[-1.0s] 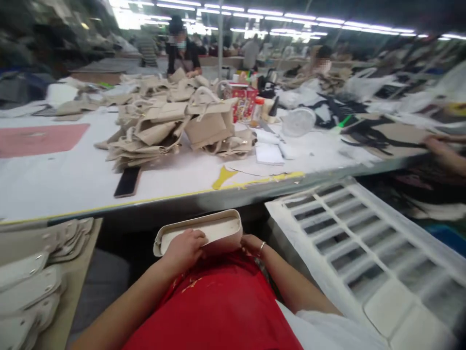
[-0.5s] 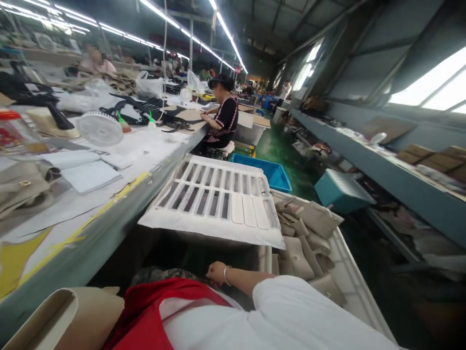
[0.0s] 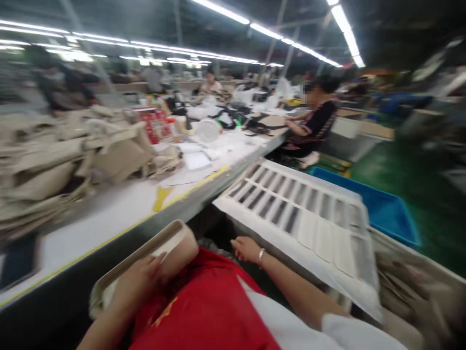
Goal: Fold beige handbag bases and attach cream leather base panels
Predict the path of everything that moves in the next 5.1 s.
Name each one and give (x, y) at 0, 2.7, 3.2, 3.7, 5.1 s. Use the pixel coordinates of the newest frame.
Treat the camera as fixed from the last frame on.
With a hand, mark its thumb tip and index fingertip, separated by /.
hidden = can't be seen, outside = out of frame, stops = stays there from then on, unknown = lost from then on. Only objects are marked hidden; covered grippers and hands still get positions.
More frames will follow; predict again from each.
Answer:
beige handbag with open base: (146, 266) hidden hidden (150, 256) (151, 251)

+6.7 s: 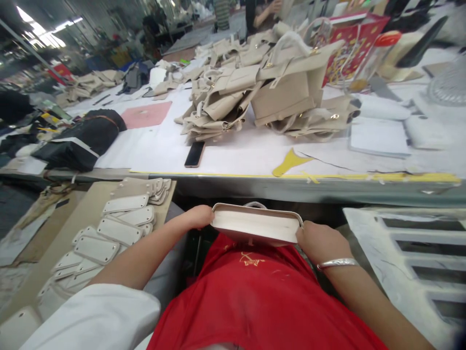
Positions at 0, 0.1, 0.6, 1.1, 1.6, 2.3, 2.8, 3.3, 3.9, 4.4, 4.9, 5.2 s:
left hand: (213, 218)/(212, 222) (213, 216)/(214, 221) (216, 213)/(213, 223) (215, 217)/(212, 224) (217, 208)/(216, 222) (218, 212)/(213, 220) (220, 212)/(212, 220) (259, 228)/(260, 222) (277, 251)/(287, 233) (277, 252)/(286, 231) (278, 249)/(288, 230) (216, 206)/(213, 211)
right hand: (303, 230)/(303, 237) (301, 230)/(303, 238) (294, 229)/(304, 238) (304, 232)/(303, 238) (298, 228)/(305, 238) (301, 229)/(305, 240) (299, 228)/(306, 240) (302, 229)/(305, 237) (304, 221)/(299, 238) (297, 227)/(305, 231) (290, 228)/(298, 230) (290, 227)/(304, 236)

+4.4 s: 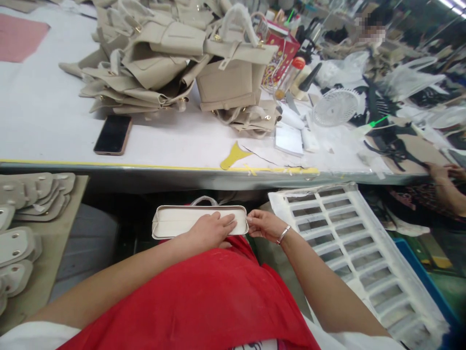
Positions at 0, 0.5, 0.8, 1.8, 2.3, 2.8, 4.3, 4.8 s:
beige handbag with open base: (199, 222) (206, 222) (204, 223) hidden hidden (203, 224) (210, 226) (207, 224)
left hand: (230, 246)/(236, 224) (231, 245)/(239, 224) (157, 211)/(154, 217) unknown
right hand: (246, 219)/(251, 221) (239, 220)/(246, 221) (240, 220)/(251, 226) (345, 328)/(340, 321) outside (287, 251)/(282, 249) (236, 214)/(238, 214) (229, 213)/(233, 210)

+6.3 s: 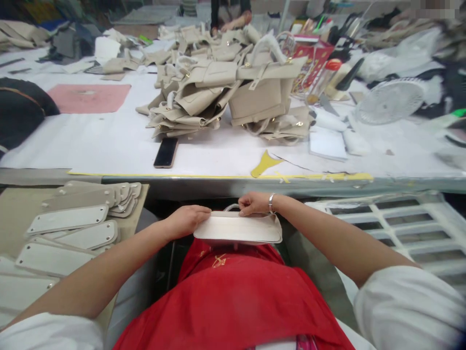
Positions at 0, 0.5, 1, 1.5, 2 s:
left hand: (207, 220)/(212, 219) (244, 248)/(245, 246) (244, 245)/(244, 244) (243, 238)/(239, 240) (240, 236)/(237, 238)
right hand: (240, 215)/(246, 212) (273, 252)/(269, 250) (270, 243)/(270, 246) (270, 240)/(279, 251) (265, 237)/(259, 249)

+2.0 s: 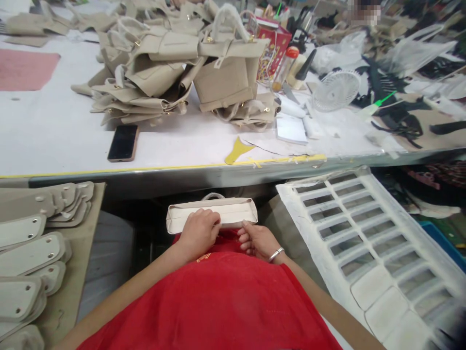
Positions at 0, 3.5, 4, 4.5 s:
beige handbag with open base: (212, 215) (217, 217) (222, 215) (228, 216)
yellow plastic scraper: (237, 151) hidden (269, 178) (257, 201)
left hand: (219, 224)/(216, 227) (254, 225)/(247, 198) (261, 214)/(254, 200) (253, 181)/(256, 202)

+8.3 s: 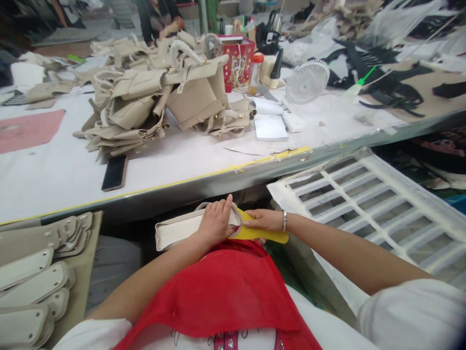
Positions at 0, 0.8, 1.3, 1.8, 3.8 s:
yellow plastic scraper: (256, 229) (250, 234) (241, 234) (249, 230) (253, 207)
left hand: (234, 226)/(231, 197) (225, 232)/(230, 199) (237, 211)/(231, 197) (239, 206)/(233, 206) (233, 229)/(227, 202)
right hand: (244, 225)/(242, 227) (238, 224)/(240, 226) (237, 227)/(237, 227) (239, 219)/(241, 225) (251, 197)/(250, 199)

